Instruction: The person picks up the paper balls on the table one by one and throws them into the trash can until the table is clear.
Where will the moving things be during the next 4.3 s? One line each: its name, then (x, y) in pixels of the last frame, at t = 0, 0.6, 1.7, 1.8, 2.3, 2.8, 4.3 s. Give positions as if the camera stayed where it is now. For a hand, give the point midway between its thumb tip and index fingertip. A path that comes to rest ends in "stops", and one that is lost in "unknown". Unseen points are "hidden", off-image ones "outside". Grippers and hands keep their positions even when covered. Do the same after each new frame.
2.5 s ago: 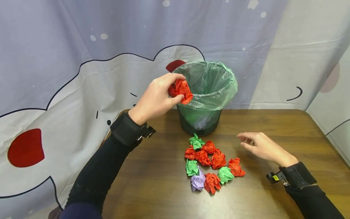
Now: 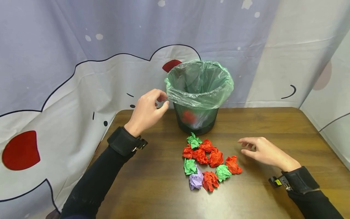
red paper ball: (234, 165) (234, 165) (232, 164) (232, 164) (233, 163) (235, 157) (236, 112)

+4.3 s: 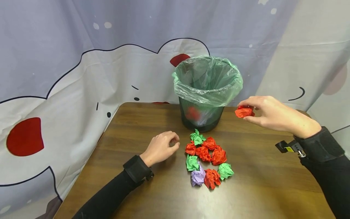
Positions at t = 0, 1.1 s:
red paper ball: (244, 112) (233, 63)
right hand: (237, 114) (227, 66)

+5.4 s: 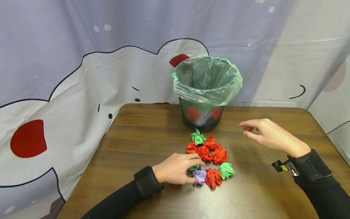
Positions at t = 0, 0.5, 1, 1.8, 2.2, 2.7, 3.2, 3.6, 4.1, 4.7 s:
purple paper ball: (200, 176) (200, 176) (200, 176) (200, 175) (200, 174) (202, 167) (202, 162) (200, 158) (198, 154) (189, 125)
left hand: (199, 172) (200, 174) (200, 175) (199, 174) (199, 173) (201, 167) (201, 162) (199, 158) (197, 153) (188, 125)
right hand: (238, 129) (239, 131) (238, 134) (237, 136) (238, 136) (238, 136) (238, 137) stops

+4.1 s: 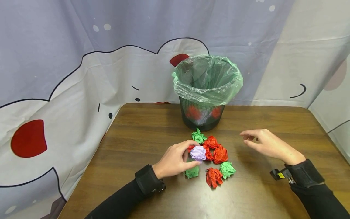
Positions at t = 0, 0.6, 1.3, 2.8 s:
purple paper ball: (198, 153) (189, 124) (186, 86) (193, 54)
left hand: (197, 153) (188, 125) (186, 87) (194, 53)

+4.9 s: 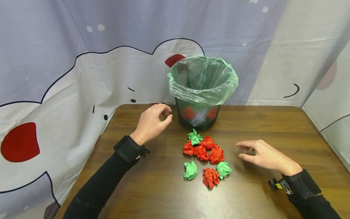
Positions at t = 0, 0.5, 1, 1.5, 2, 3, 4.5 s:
green paper ball: (223, 170) (223, 170) (223, 170) (223, 171) (223, 170) (228, 166) (234, 117)
left hand: (169, 114) (169, 121) (170, 125) (169, 130) (170, 133) (172, 138) (171, 142)
right hand: (234, 149) (227, 158) (223, 165) (220, 168) (220, 167) (225, 163) (232, 117)

